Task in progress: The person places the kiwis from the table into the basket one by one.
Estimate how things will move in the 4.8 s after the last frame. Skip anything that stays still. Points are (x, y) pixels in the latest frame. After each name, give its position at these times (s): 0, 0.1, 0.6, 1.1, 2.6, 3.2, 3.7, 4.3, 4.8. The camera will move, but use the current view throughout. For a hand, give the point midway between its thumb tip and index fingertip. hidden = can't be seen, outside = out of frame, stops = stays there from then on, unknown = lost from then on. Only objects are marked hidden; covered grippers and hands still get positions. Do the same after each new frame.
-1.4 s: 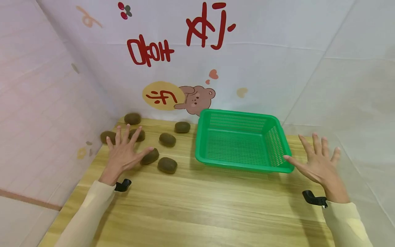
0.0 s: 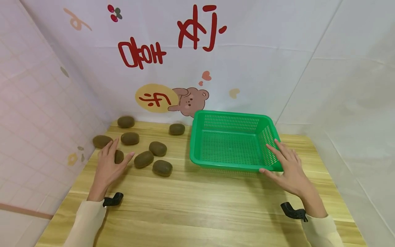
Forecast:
brown kiwi: (117, 156) (117, 156) (116, 158) (115, 158) (135, 148) (151, 145) (159, 141) (174, 135) (187, 132)
left hand: (122, 147) (121, 147) (117, 151) (116, 153) (136, 145) (152, 141) (161, 137) (177, 132) (191, 128)
right hand: (266, 159) (265, 160) (262, 167) stops

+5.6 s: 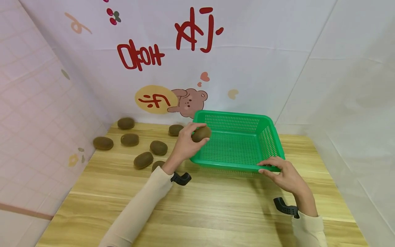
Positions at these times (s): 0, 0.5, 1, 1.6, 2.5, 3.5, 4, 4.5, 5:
brown kiwi: (201, 134) (226, 149) stops
brown kiwi: (143, 161) (143, 161) (143, 161) (143, 161) (143, 161) (143, 160) (144, 158) (148, 154) (155, 150)
left hand: (208, 132) (205, 132) (194, 130) (176, 131) (151, 144) (147, 157) (147, 155) (151, 152) (158, 147)

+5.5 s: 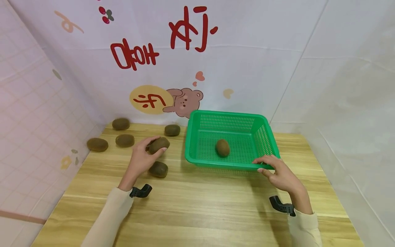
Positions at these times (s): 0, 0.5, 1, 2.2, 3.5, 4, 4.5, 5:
brown kiwi: (159, 145) (170, 140) (181, 137) (210, 156) stops
left hand: (163, 143) (175, 137) (187, 134) (206, 135) (174, 142) (161, 150) (160, 163) (162, 167)

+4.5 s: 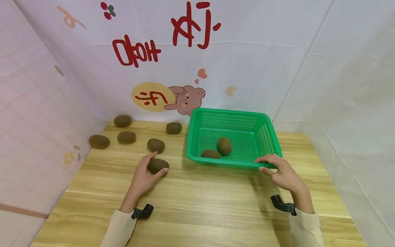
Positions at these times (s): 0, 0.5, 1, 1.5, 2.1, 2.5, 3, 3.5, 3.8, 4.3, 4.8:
brown kiwi: (159, 166) (159, 167) (161, 166) (164, 162) (170, 150) (178, 143) (185, 137) (194, 133) (197, 130) (204, 126) (215, 135)
left hand: (161, 161) (163, 165) (165, 164) (168, 159) (173, 148) (181, 142) (188, 136) (197, 131) (201, 128) (207, 125) (205, 123)

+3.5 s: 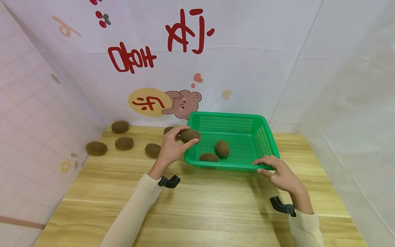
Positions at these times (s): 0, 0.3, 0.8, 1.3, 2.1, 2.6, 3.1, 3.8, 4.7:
brown kiwi: (190, 137) (193, 134) (199, 130) (211, 139) stops
left hand: (194, 134) (198, 131) (204, 128) (202, 127) (186, 130) (173, 132) (162, 135) (156, 142) (157, 147)

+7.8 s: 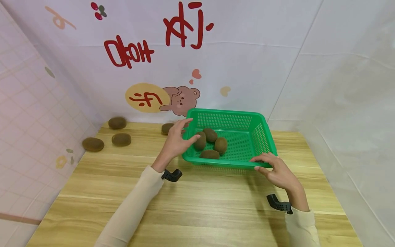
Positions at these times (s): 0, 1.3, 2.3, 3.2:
left hand: (196, 127) (165, 124) (137, 127) (124, 133)

